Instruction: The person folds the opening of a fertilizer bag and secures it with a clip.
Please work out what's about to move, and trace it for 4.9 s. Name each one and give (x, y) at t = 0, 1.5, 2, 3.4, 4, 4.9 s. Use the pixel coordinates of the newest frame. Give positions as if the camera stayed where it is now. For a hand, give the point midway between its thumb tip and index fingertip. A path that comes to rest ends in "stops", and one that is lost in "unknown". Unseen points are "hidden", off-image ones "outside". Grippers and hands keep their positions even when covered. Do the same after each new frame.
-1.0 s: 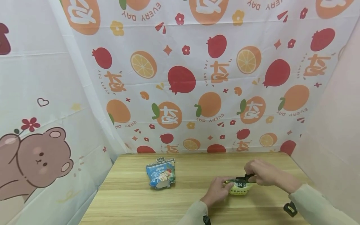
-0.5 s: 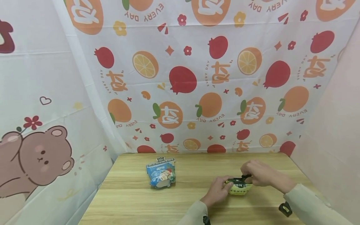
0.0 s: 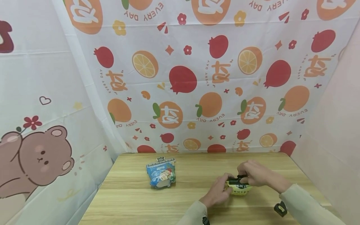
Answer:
black bag clip: (238, 180) (242, 180) (243, 180) (245, 181) stops
left hand: (225, 183) (233, 182) (235, 182) (234, 185) stops
right hand: (235, 181) (243, 185) (245, 186) stops

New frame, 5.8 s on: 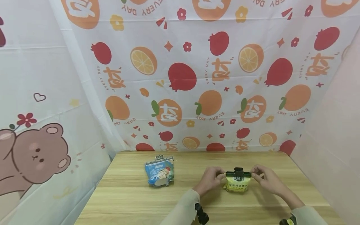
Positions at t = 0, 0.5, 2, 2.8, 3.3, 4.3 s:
left hand: (217, 177) (217, 178) (215, 180) (219, 176) (232, 175) (232, 178)
right hand: (242, 175) (227, 173) (229, 179) (242, 182) stops

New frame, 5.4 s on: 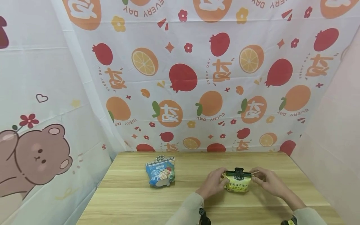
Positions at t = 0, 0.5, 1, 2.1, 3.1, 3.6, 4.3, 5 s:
yellow fertilizer bag: (238, 184) (238, 182) (237, 179) (235, 177) (234, 176) stops
black bag clip: (238, 173) (238, 170) (237, 167) (234, 164) (232, 164) (231, 164) (230, 163) (229, 163)
left hand: (221, 177) (220, 174) (220, 171) (217, 166) (214, 172) (214, 173) (217, 176) (217, 177)
right hand: (242, 177) (239, 185) (235, 188) (235, 187) (234, 186) (233, 186) (232, 183) (230, 181)

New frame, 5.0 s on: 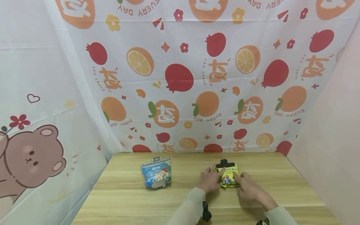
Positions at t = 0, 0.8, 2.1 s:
left hand: (213, 178) (218, 173) (213, 170)
right hand: (227, 182) (227, 180) (231, 172)

